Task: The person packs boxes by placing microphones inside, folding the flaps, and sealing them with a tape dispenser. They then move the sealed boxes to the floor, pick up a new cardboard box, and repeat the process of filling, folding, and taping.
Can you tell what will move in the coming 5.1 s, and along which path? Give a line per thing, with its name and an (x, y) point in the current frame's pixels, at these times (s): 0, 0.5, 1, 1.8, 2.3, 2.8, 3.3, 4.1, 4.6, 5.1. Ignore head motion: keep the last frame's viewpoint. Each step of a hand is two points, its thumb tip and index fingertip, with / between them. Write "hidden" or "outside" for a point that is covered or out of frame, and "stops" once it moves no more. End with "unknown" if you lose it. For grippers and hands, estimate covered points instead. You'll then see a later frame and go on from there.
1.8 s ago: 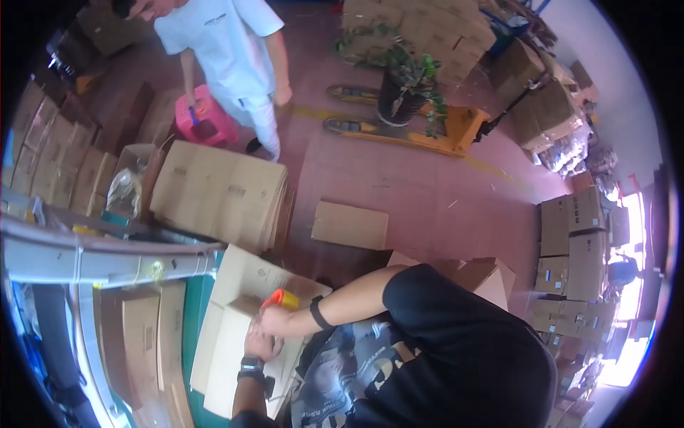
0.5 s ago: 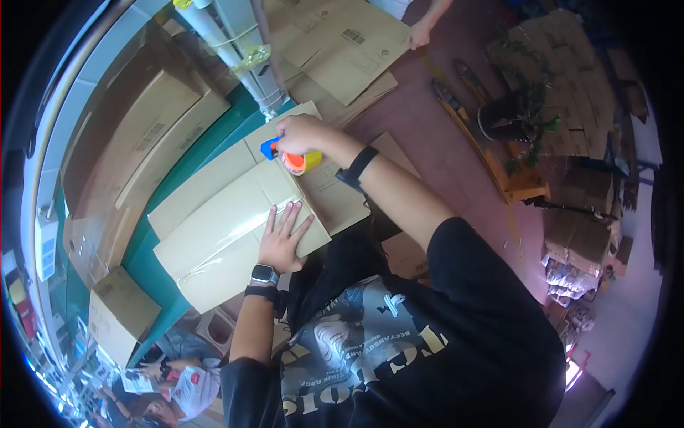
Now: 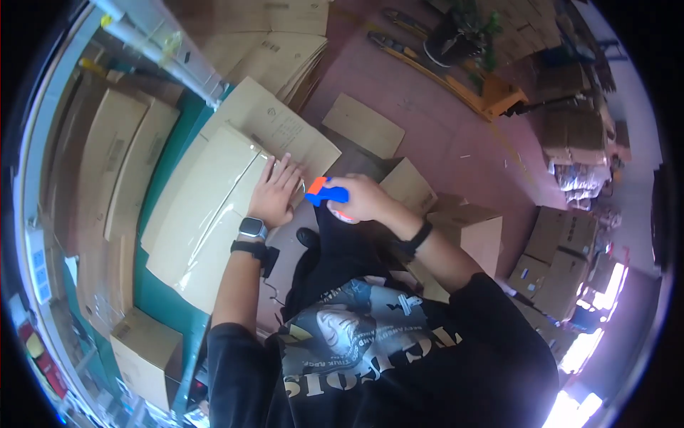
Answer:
blue and orange tape dispenser: (332, 198) (333, 198) (321, 198) (391, 223) (406, 232) (338, 102) (275, 146) (262, 137) (348, 203) (350, 214)
cardboard box: (219, 219) (213, 217) (205, 218) (240, 201) (243, 193) (247, 185) (225, 226) (242, 242) stops
left hand: (291, 201)/(299, 171) (312, 186)/(303, 175) (309, 186)/(299, 175) (306, 177)/(302, 169) (353, 112)/(351, 102) (291, 166)/(288, 160) (199, 265)/(205, 256) (256, 178)/(218, 178) (253, 173)/(223, 164) (327, 199)/(320, 191)
right hand: (333, 206)/(332, 191) (336, 215)/(331, 195) (323, 216)/(320, 195) (395, 234)/(395, 225) (403, 231)/(410, 213) (329, 112)/(331, 122) (269, 145)/(262, 155) (249, 135)/(245, 129) (337, 200)/(333, 176) (355, 228)/(353, 207)

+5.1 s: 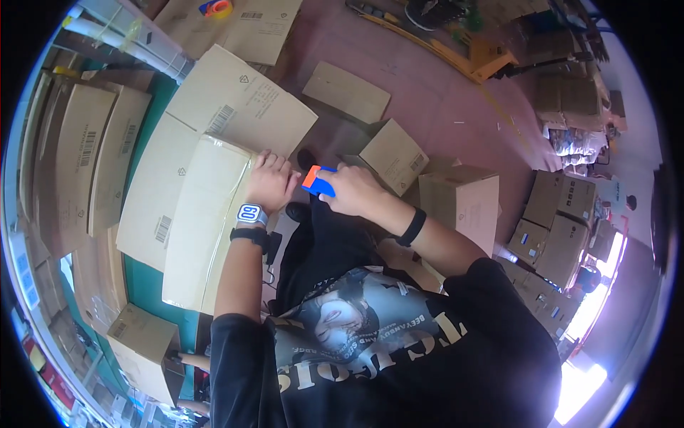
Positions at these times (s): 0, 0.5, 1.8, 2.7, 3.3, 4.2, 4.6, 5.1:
blue and orange tape dispenser: (320, 183) (297, 177) (391, 199) (194, 196) (282, 100) (409, 78) (397, 78) (384, 78)
cardboard box: (214, 225) (203, 217) (219, 212) (212, 250) (237, 171) (354, 76) (344, 86) (341, 76)
left hand: (295, 170)/(287, 163) (275, 166)/(264, 156) (216, 126)/(200, 126) (201, 319)/(189, 319) (145, 226)/(156, 245) (343, 41)/(335, 32) (340, 40)/(329, 29) (320, 71)/(317, 55)
right hand: (327, 196)/(322, 175) (310, 195)/(305, 176) (389, 198)/(392, 180) (195, 200)/(186, 178) (286, 97)/(283, 88) (413, 77)/(410, 79) (409, 57)/(404, 60) (383, 75)/(381, 81)

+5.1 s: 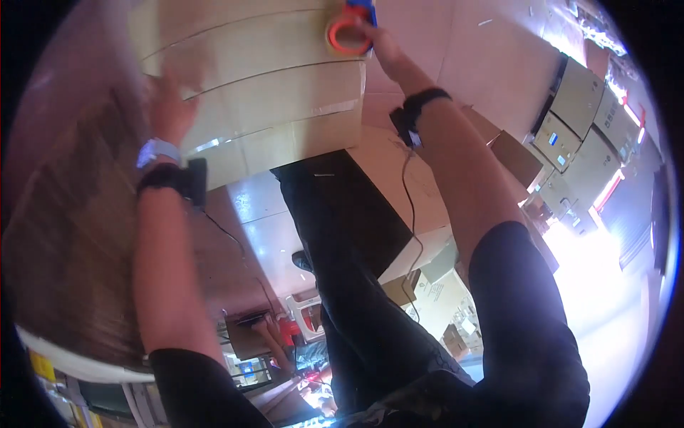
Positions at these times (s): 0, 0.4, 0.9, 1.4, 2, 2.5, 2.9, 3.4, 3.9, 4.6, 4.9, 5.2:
blue and orange tape dispenser: (353, 28) (382, 168) (308, 383) (278, 383) (308, 401) (276, 393) (261, 389) (265, 408) (271, 413) (300, 406) (290, 396) (277, 417)
cardboard box: (251, 37) outside outside outside outside outside outside hidden hidden hidden hidden hidden
flattened cardboard box: outside outside outside outside (243, 426) (253, 410) (232, 380) (236, 397) stops
cardboard box of microphones: (253, 385) (253, 385) (253, 385) (253, 385) (253, 385) (253, 385) (253, 385) (253, 385) (253, 385) (262, 385) (268, 391) (271, 412)
left hand: (196, 106)/(164, 78) (445, 374)/(450, 356) (290, 389)/(290, 385) (347, 357)/(349, 351) (289, 378)/(290, 372) (305, 377)/(305, 368) (277, 361)/(284, 356) (282, 399)/(288, 397) (287, 414)/(289, 410) (295, 389)/(297, 390) (291, 388)/(290, 386) (295, 407)/(297, 405)
right hand: (348, 23)/(346, 32) (370, 189)/(356, 169) (307, 399)/(292, 375) (279, 398)/(261, 376) (306, 409)/(290, 393) (281, 403)/(270, 385) (260, 399)/(251, 381) (267, 414)/(260, 405) (274, 417)/(266, 414) (302, 408)/(293, 407) (293, 397)/(281, 397) (282, 418)/(272, 417)

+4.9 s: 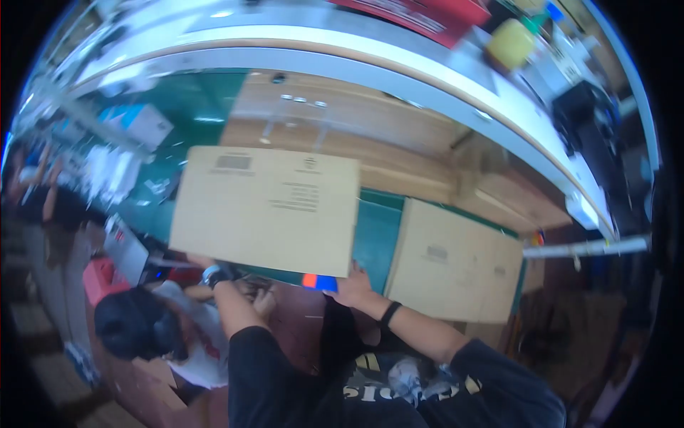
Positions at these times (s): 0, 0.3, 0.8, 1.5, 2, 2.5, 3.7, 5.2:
blue and orange tape dispenser: (321, 282) (354, 249) (516, 307) (521, 309) (524, 294) (523, 298) (540, 238) (501, 269)
cardboard box of microphones: (267, 212) (287, 204) (478, 290) (506, 306) (506, 306) (493, 297) (489, 294) (481, 285)
left hand: (202, 236)/(197, 232) (203, 236)/(199, 239) (399, 258)/(382, 263) (493, 310)/(490, 309) (493, 294)/(489, 293) (462, 298)/(439, 277) (449, 285)/(433, 257) (449, 269)/(448, 251)
right hand: (327, 289)/(331, 266) (360, 260)/(369, 244) (521, 307)/(521, 303) (526, 307)/(522, 307) (528, 294)/(525, 294) (528, 293)/(517, 292) (545, 239)/(535, 236) (500, 278)/(503, 267)

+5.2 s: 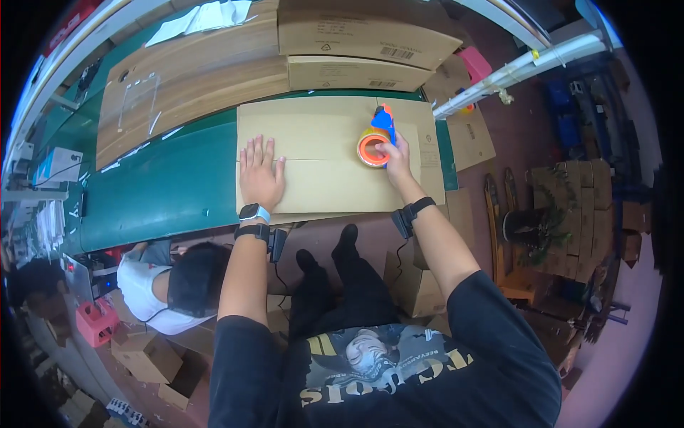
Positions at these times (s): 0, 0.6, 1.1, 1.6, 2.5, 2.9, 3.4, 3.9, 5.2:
blue and orange tape dispenser: (377, 138) (337, 155) (356, 154) (337, 153) (350, 159) (317, 160) (296, 166) (311, 163) (385, 170)
cardboard box of microphones: (326, 160) (312, 174) (312, 174) (312, 174) (312, 174) (312, 174) (306, 166) (300, 181) (338, 175)
left hand: (282, 157)/(272, 136) (291, 158)/(280, 142) (315, 141)/(330, 146) (304, 145)/(309, 152) (257, 145)/(259, 144) (231, 153)/(229, 158) (235, 177)/(235, 180) (271, 177)/(240, 147) (283, 154)/(275, 143)
right hand: (379, 149)/(380, 135) (341, 165)/(350, 152) (349, 162)/(354, 146) (345, 162)/(337, 138) (372, 164)/(358, 140) (337, 167)/(316, 149) (324, 169)/(301, 152) (328, 165)/(310, 148) (401, 176)/(391, 156)

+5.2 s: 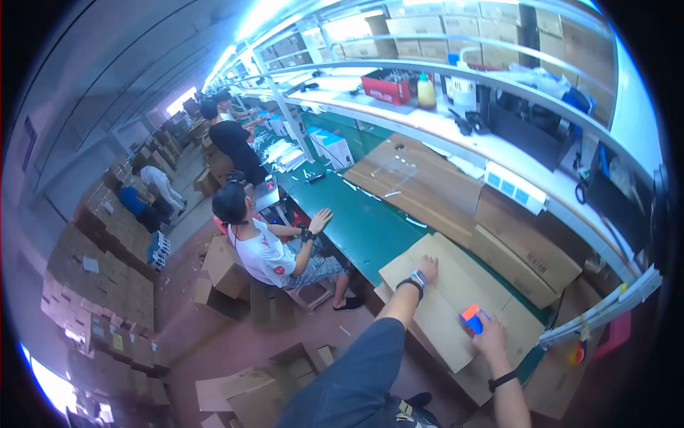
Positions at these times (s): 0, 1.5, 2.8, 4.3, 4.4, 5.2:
blue and orange tape dispenser: (472, 320) (515, 375) (497, 371) (509, 333) (509, 334) (448, 373)
cardboard box of microphones: (449, 300) (488, 320) (502, 321) (484, 313) (481, 312) (472, 319)
left hand: (440, 274)/(442, 266) (447, 320)/(475, 300) (502, 332)/(506, 324) (458, 374)/(486, 343) (458, 374)/(486, 343) (457, 367)/(471, 364)
right hand: (478, 333)/(483, 315) (509, 386)/(518, 369) (488, 380)/(497, 370) (518, 323)/(518, 326) (517, 324)/(517, 327) (442, 375)/(449, 379)

